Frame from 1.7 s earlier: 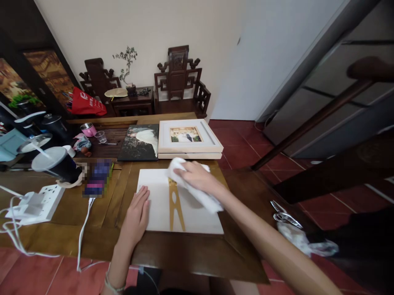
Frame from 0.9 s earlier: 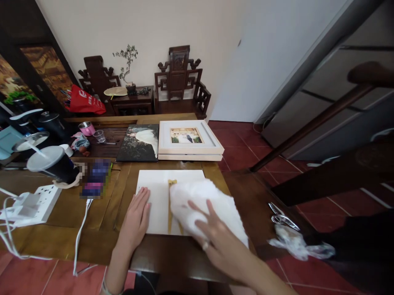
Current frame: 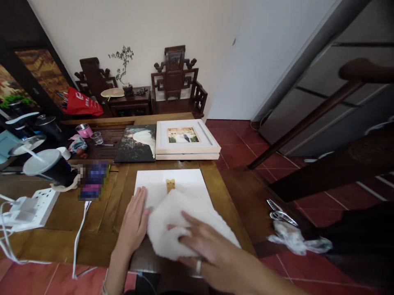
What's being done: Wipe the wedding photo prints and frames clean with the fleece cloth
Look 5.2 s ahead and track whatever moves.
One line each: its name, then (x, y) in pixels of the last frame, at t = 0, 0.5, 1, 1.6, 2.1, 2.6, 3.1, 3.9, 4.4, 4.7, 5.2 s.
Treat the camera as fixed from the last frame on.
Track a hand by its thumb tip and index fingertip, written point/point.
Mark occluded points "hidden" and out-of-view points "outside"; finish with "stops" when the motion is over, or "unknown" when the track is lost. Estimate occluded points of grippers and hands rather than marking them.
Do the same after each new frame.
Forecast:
white fleece cloth: (185, 223) (161, 176) (210, 187) (185, 182) (195, 177) (220, 214) (208, 221) (182, 218) (167, 207) (181, 203) (171, 178)
left hand: (148, 210)/(148, 190) (149, 208)/(152, 194) (150, 209)/(152, 193) (149, 208)/(151, 193) (149, 208)/(151, 194) (149, 208)/(151, 194) (149, 208)/(152, 193) (146, 207)/(150, 191) (133, 202)/(136, 185) (147, 206)/(149, 191) (147, 206)/(149, 192)
right hand: (182, 256)/(172, 255) (145, 190)/(142, 187) (202, 202)/(192, 200) (165, 185)/(163, 187) (178, 169)/(180, 174) (212, 215)/(204, 215) (201, 246)/(192, 248) (181, 246)/(169, 247) (154, 245)/(146, 237) (171, 219)/(165, 218) (154, 171)/(157, 177)

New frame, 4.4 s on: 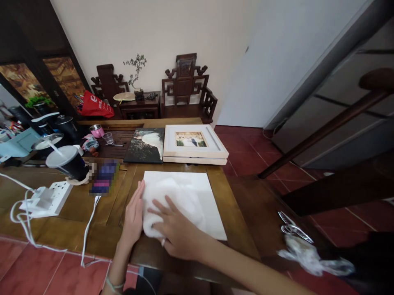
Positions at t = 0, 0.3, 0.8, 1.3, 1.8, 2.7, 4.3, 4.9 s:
white fleece cloth: (172, 206) (186, 202) (178, 179) (225, 231) (201, 198) (183, 212) (229, 225) (224, 203)
white couple photo print with gold stand: (181, 203) (181, 203) (181, 203) (181, 203) (181, 203) (181, 203) (193, 211) (154, 194)
left hand: (141, 199)/(145, 183) (153, 204)/(155, 190) (153, 204)/(156, 191) unknown
right hand: (159, 240)/(151, 232) (177, 217)/(170, 216) (162, 171)/(164, 177) (223, 249)/(213, 243) (185, 211)/(174, 207) (170, 244)/(164, 245) (212, 206)/(206, 203) (219, 237)/(225, 240)

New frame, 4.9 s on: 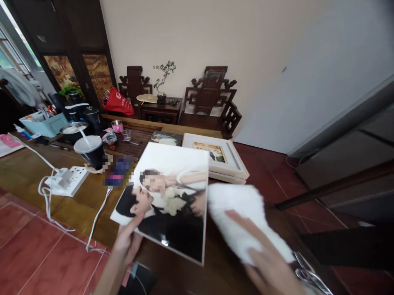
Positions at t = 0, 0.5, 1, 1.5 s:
white fleece cloth: (245, 223) (224, 235) stops
white couple photo print with gold stand: (167, 197) (151, 148) (165, 128) (170, 126)
dark wedding photo print: (165, 141) (165, 141) (165, 141) (156, 149)
left hand: (142, 211)/(141, 199) (144, 157)/(140, 149) (153, 165)/(152, 164) (151, 149)/(148, 153)
right hand: (231, 257)/(236, 262) (171, 173)/(157, 157) (187, 148)/(172, 130) (190, 146)/(178, 128)

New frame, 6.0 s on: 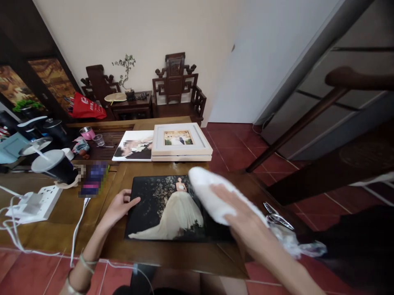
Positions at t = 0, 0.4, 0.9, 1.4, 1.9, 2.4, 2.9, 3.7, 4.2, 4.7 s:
white fleece cloth: (222, 198) (210, 188) (163, 176) (212, 201) (206, 175) (224, 243) (205, 180) (200, 179) (197, 205) (189, 232)
left hand: (140, 197)/(137, 195) (145, 198)/(139, 182) (148, 201)/(149, 190) (147, 200)/(149, 189) (146, 202)/(146, 186) (145, 201)/(146, 185) (143, 199)/(145, 185) stops
right hand: (227, 215)/(223, 224) (218, 213)/(204, 216) (161, 188)/(146, 185) (219, 224)/(202, 226) (213, 192)/(195, 186) (230, 275)/(220, 286) (213, 202)/(195, 196) (204, 197)/(186, 192) (199, 229)/(177, 223) (177, 258)/(172, 262)

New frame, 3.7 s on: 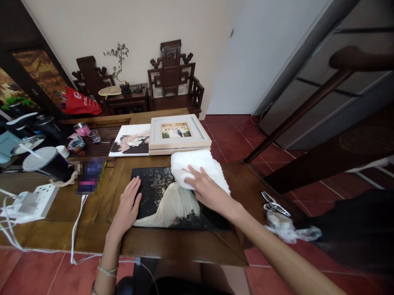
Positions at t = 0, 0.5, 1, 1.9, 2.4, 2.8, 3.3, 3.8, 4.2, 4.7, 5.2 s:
white fleece cloth: (199, 171) (195, 197) (189, 225) (188, 218) (161, 206) (191, 187) (165, 170) (212, 212) (205, 174) (219, 229) (198, 168)
left hand: (140, 194)/(142, 180) (140, 194)/(143, 180) (140, 194)/(142, 180) (139, 194)/(142, 180) (129, 194)/(135, 178) (140, 196)/(144, 183) stops
right hand: (203, 189)/(184, 185) (198, 221)/(176, 216) (177, 250)/(172, 254) (189, 247)/(175, 251) (146, 235)/(145, 237) (196, 210)/(177, 205) (168, 187)/(155, 187) (225, 248)/(209, 251) (214, 193)/(198, 193) (231, 264)/(220, 277) (204, 184)/(189, 184)

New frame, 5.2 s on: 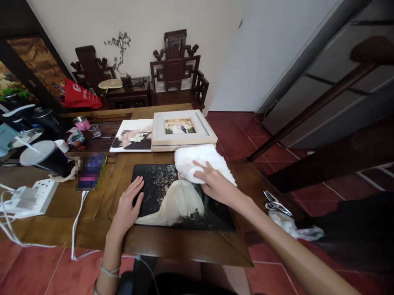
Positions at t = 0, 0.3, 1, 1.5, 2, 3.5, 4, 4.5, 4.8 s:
white fleece cloth: (203, 166) (214, 216) (193, 182) (182, 178) (188, 232) (152, 168) (214, 177) (208, 175) (211, 173)
right hand: (209, 183)/(193, 182) (228, 254)/(206, 254) (193, 207)/(175, 202) (185, 198)/(166, 193) (175, 263)/(172, 269) (150, 182)/(138, 183) (225, 200)/(208, 198) (220, 197)/(202, 197) (219, 194)/(202, 193)

